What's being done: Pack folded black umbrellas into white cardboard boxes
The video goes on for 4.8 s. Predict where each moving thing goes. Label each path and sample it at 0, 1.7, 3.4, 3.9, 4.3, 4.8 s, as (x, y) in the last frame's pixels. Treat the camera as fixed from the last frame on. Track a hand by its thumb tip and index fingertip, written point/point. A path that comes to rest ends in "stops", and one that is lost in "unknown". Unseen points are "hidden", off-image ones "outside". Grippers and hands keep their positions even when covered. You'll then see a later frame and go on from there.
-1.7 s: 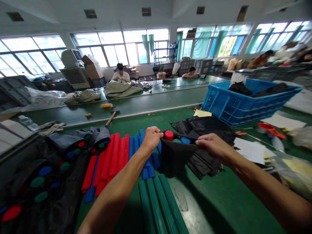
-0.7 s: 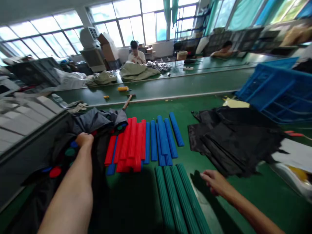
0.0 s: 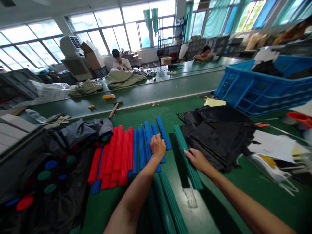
black drawstring bag: hidden hidden (208, 120) (164, 137) (161, 139) (159, 137)
green ribbed rod: (187, 156) (184, 171) hidden hidden hidden (207, 193)
blue ribbed rod: (163, 133) (184, 159) hidden hidden hidden (226, 204)
right hand: (184, 152)/(187, 158) (183, 157)/(175, 159) unknown

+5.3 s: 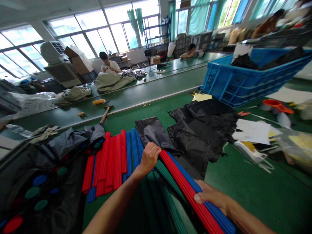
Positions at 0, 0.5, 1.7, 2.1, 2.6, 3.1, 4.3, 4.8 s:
black drawstring bag: (155, 135) (163, 137) (174, 143) (172, 148) (162, 151) (153, 142) (78, 141) (85, 138)
black drawstring bag: (188, 170) (188, 170) (188, 170) (188, 170) (188, 170) (188, 170) (180, 173) (182, 168)
green ribbed rod: (175, 184) (180, 183) (193, 196) (182, 137) (166, 131) (150, 122) hidden hidden
blue ribbed rod: (200, 192) (208, 197) (197, 177) (182, 125) (161, 119) (143, 118) hidden hidden
red ribbed rod: (189, 192) (196, 192) (186, 175) (170, 134) (152, 137) (138, 126) hidden hidden
left hand: (161, 150)/(162, 152) (158, 155)/(162, 155) (178, 161)/(178, 164) (162, 135)/(161, 137) (144, 135)/(142, 136) (132, 125)/(133, 126) (86, 148)/(82, 144) (163, 158)/(161, 155)
right hand: (197, 200)/(181, 184) (196, 186)/(188, 186) (192, 157)/(184, 162) (183, 142)/(185, 142) unknown

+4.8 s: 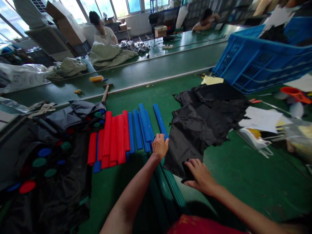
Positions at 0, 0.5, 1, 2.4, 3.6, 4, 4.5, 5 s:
black drawstring bag: (184, 150) (189, 145) (201, 147) (189, 138) stops
red ribbed rod: hidden hidden hidden (178, 147) (197, 176) (201, 186) (213, 199) (219, 197)
blue ribbed rod: (160, 121) (160, 121) (160, 121) (163, 134) (167, 149) (162, 159) (178, 175) (185, 182)
green ribbed rod: (175, 185) (175, 185) (175, 185) (175, 185) (187, 177) (190, 187) (197, 190) (207, 195)
left hand: (167, 139)/(165, 137) (166, 161)/(166, 141) (180, 113)/(177, 115) (172, 140)/(176, 145) (169, 165)/(182, 162) (180, 171)/(189, 168) (188, 170)/(196, 168) (195, 177)/(198, 173)
right hand: (186, 178)/(184, 163) (202, 179)/(199, 182) (203, 126)/(199, 118) (173, 144)/(171, 147) (200, 185)/(184, 168) (203, 201)/(185, 179) (201, 196)/(191, 182) (209, 200)/(197, 185)

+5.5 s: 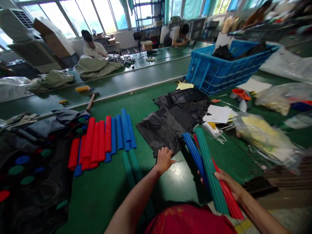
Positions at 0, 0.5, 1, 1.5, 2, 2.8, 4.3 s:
black drawstring bag: (157, 135) (156, 131) (153, 131) (155, 133) (158, 133) (156, 134) (158, 143)
red ribbed rod: (222, 183) (220, 196) (203, 187) (199, 185) (211, 190) (207, 187) (201, 186)
blue ribbed rod: (196, 158) (183, 167) (168, 174) (167, 176) (176, 171) (175, 167) (173, 169)
green ribbed rod: (211, 170) (200, 176) (187, 180) (188, 184) (197, 184) (193, 181) (189, 184)
left hand: (176, 160)/(172, 154) (164, 150)/(166, 148) (158, 148)/(161, 147) (158, 144)/(160, 144) (155, 151)/(158, 148) (160, 154)/(161, 157) (170, 165)/(172, 166)
right hand: (214, 173)/(205, 168) (211, 190)/(195, 175) (204, 203)/(182, 173) (200, 198)/(181, 171) (201, 183)/(187, 174) (196, 180)/(185, 170) (185, 171)/(178, 162)

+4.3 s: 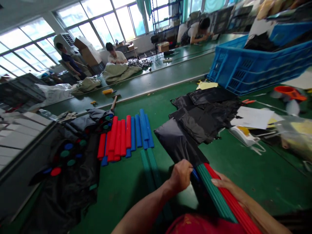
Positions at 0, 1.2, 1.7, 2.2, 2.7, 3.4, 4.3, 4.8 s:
black drawstring bag: (178, 144) (182, 145) (173, 137) (164, 136) (165, 134) (152, 123) (126, 113) (118, 111)
red ribbed rod: (230, 198) (214, 197) (185, 129) (177, 129) (157, 113) (163, 113) (133, 116) (125, 117)
blue ribbed rod: (195, 174) (209, 210) (193, 144) (181, 146) (161, 122) (154, 113) (129, 117) (121, 119)
green ribbed rod: (214, 193) (202, 201) (176, 140) (167, 136) (158, 125) (145, 107) hidden hidden
left hand: (191, 169)/(193, 170) (205, 179)/(203, 178) (164, 130)/(166, 130) (156, 123)/(157, 123) (148, 113)/(147, 117) (137, 94)/(137, 96) unknown
right hand: (210, 178)/(200, 167) (196, 169)/(198, 174) (189, 139)/(185, 140) unknown

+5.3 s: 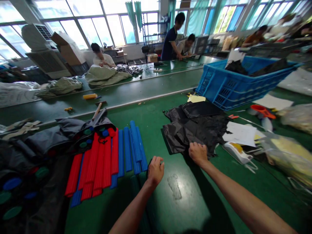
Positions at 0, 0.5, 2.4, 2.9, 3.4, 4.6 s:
black drawstring bag: (188, 135) (203, 152) (168, 144) stops
blue ribbed rod: hidden (132, 143) (155, 157) (162, 165) (175, 171) (187, 192)
red ribbed rod: (115, 153) (115, 153) (114, 147) (122, 157) (166, 182) outside
green ribbed rod: (151, 207) (151, 207) (151, 207) (151, 207) (151, 207) (184, 210)
left hand: (162, 163)/(163, 162) (180, 160)/(168, 128) (119, 158)/(112, 156) (125, 158)/(125, 165) (169, 192)/(172, 197) (175, 178)/(164, 166)
right hand: (192, 147)/(192, 147) (246, 147)/(237, 136) (150, 159)/(152, 162) (159, 168)/(154, 165) (174, 171)/(165, 166) (187, 209)/(177, 190)

